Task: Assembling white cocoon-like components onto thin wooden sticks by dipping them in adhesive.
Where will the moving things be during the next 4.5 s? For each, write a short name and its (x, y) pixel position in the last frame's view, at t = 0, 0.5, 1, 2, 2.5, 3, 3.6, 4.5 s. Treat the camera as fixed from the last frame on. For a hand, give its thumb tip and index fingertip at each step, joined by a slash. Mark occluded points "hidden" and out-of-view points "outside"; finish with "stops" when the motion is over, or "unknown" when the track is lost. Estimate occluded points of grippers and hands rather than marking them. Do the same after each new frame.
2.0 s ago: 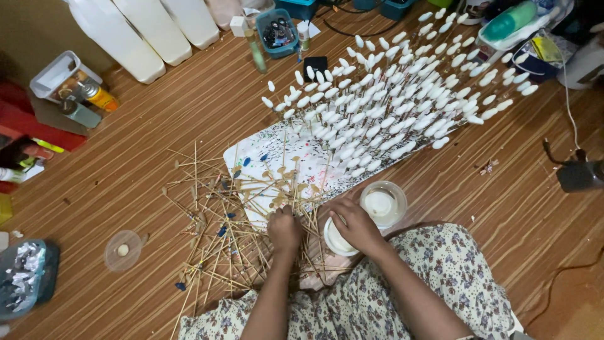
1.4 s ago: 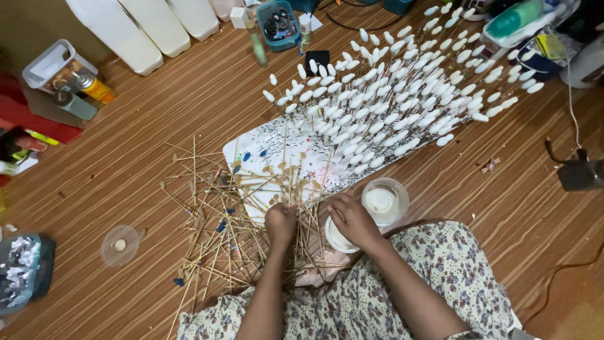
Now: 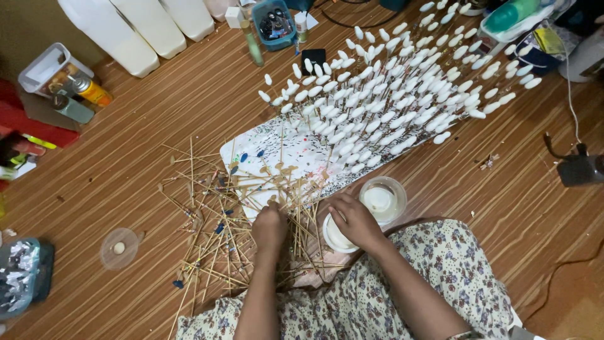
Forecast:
thin wooden stick with oval tip: hidden hidden (286, 195) (340, 202) (339, 220) (332, 222) (327, 223) (317, 226)
left hand: (283, 213)/(279, 209) (304, 202)/(305, 200) (282, 194)/(280, 193) (339, 209)/(337, 206) (332, 228)/(333, 225) (321, 222)/(322, 225) (331, 213)/(332, 220) (305, 248)/(304, 236)
right hand: (333, 210)/(328, 206) (332, 211)/(327, 207) (333, 208)/(327, 199) (369, 205)/(364, 192) (361, 208)/(353, 192) (366, 201)/(361, 192) stops

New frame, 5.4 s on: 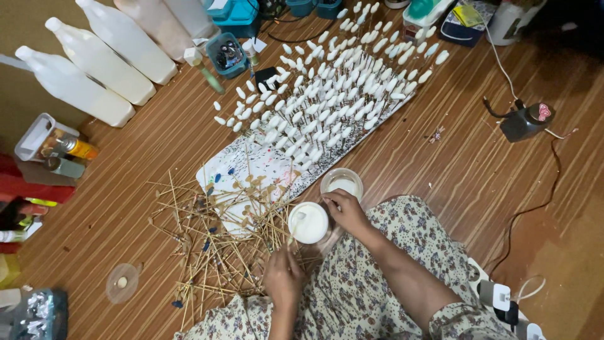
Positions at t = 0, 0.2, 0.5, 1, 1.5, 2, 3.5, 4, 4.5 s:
thin wooden stick with oval tip: (292, 236) (289, 237) (293, 235) (293, 233) (289, 231) (293, 230) (303, 233) (327, 200) hidden
left hand: (286, 251)/(285, 244) (284, 254)/(285, 248) (287, 251)/(289, 245) (287, 251)/(286, 244) (285, 245)/(285, 243) (283, 248)/(282, 241) (285, 235)/(292, 238) (316, 180)/(314, 185) (333, 184)/(336, 192)
right hand: (328, 203)/(323, 195) (328, 202)/(323, 195) (328, 201)/(323, 194) (329, 201)/(324, 193) (330, 200)/(324, 192) (330, 200)/(324, 191) (350, 182)/(343, 177) (357, 176)/(352, 169) (362, 174)/(357, 167)

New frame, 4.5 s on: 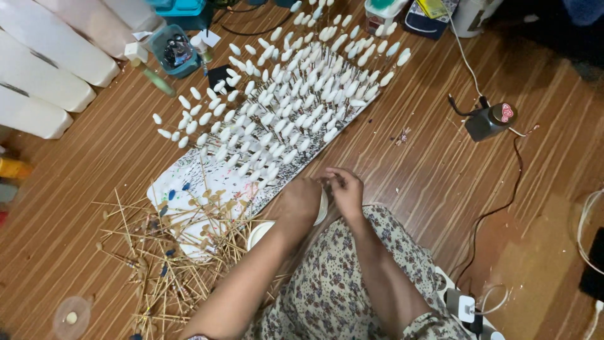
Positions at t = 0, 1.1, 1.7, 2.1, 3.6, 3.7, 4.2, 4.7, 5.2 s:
thin wooden stick with oval tip: hidden hidden hidden (292, 212) (289, 220) (283, 224) (218, 238) (197, 200) (206, 183)
left hand: (304, 190)/(308, 198) (308, 198)/(310, 205) (303, 200)/(307, 206) (284, 236)/(280, 226) (286, 231)/(283, 233) (281, 237)/(276, 232) (227, 245)/(227, 241) (214, 190)/(215, 193) (214, 175)/(217, 178)
right hand: (334, 178)/(328, 171) (333, 177)/(329, 171) (335, 179)/(330, 171) (331, 181)/(327, 172) (331, 182)/(328, 174) (329, 182)/(327, 175) (327, 188)/(325, 184) (295, 226)/(290, 223) (237, 222)/(229, 202)

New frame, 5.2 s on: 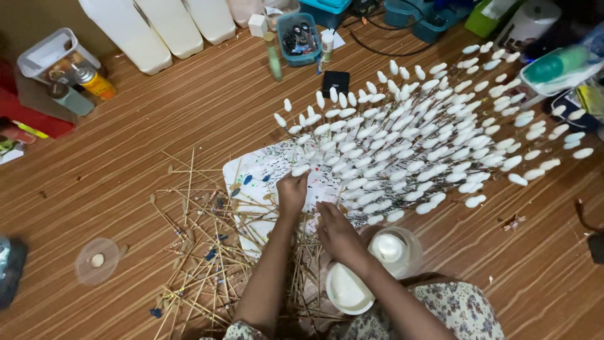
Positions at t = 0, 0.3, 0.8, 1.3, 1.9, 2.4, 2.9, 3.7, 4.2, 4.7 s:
thin wooden stick with oval tip: (297, 177) (303, 174) (309, 174) (312, 171) (312, 169) hidden hidden hidden hidden hidden
left hand: (308, 172)/(308, 175) (311, 169)/(310, 174) (311, 174)/(311, 173) (312, 173)/(313, 171) (306, 180)/(306, 177) (296, 249)/(296, 246) (303, 252)/(303, 248) (312, 250)/(298, 231) (301, 241)/(300, 240) (306, 245)/(301, 249)
right hand: (319, 228)/(317, 204) (319, 223)/(318, 198) (318, 223)/(319, 200) (317, 224)/(318, 202) (326, 223)/(324, 200) (339, 239)/(335, 219) (339, 243)/(331, 229) (339, 243)/(331, 233) stops

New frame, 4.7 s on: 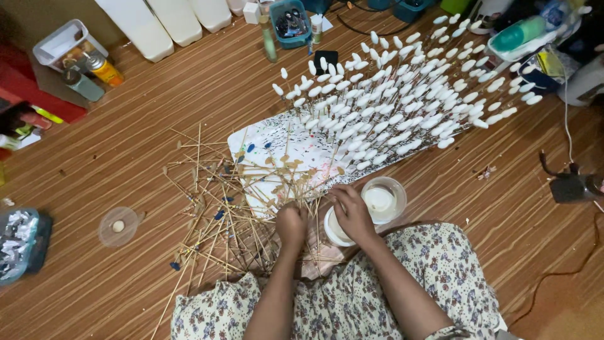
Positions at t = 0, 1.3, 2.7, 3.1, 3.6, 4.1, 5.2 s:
thin wooden stick with oval tip: hidden (301, 200) (327, 219) (341, 219) (337, 221) (333, 223) (328, 225)
left hand: (304, 211)/(299, 216) (294, 204)/(295, 202) (315, 229)/(314, 228) (329, 218)/(330, 224) (333, 212)/(335, 219) (308, 236)/(313, 240) (311, 247)/(310, 246)
right hand: (335, 201)/(327, 193) (341, 191)/(336, 176) (371, 199)/(368, 189) stops

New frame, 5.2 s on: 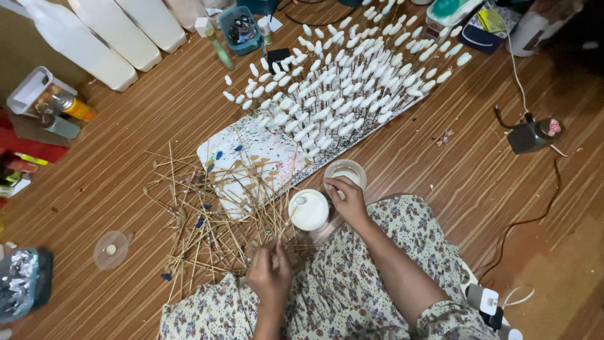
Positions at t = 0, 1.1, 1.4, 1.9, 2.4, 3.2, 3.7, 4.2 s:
thin wooden stick with oval tip: (289, 219) (294, 223) (290, 220) (296, 215) (298, 212) (320, 196) hidden hidden
left hand: (274, 243)/(274, 242) (281, 238)/(282, 242) (278, 242)/(277, 237) (280, 238)/(279, 235) (284, 234)/(283, 230) (307, 186)/(299, 183) (351, 174)/(347, 185) (344, 186)/(345, 192)
right hand: (330, 189)/(325, 180) (331, 188)/(327, 179) (333, 186)/(329, 176) (336, 184)/(332, 174) (341, 181)/(338, 172) (360, 169)/(360, 159) (364, 165)/(363, 157) (369, 170)/(366, 162)

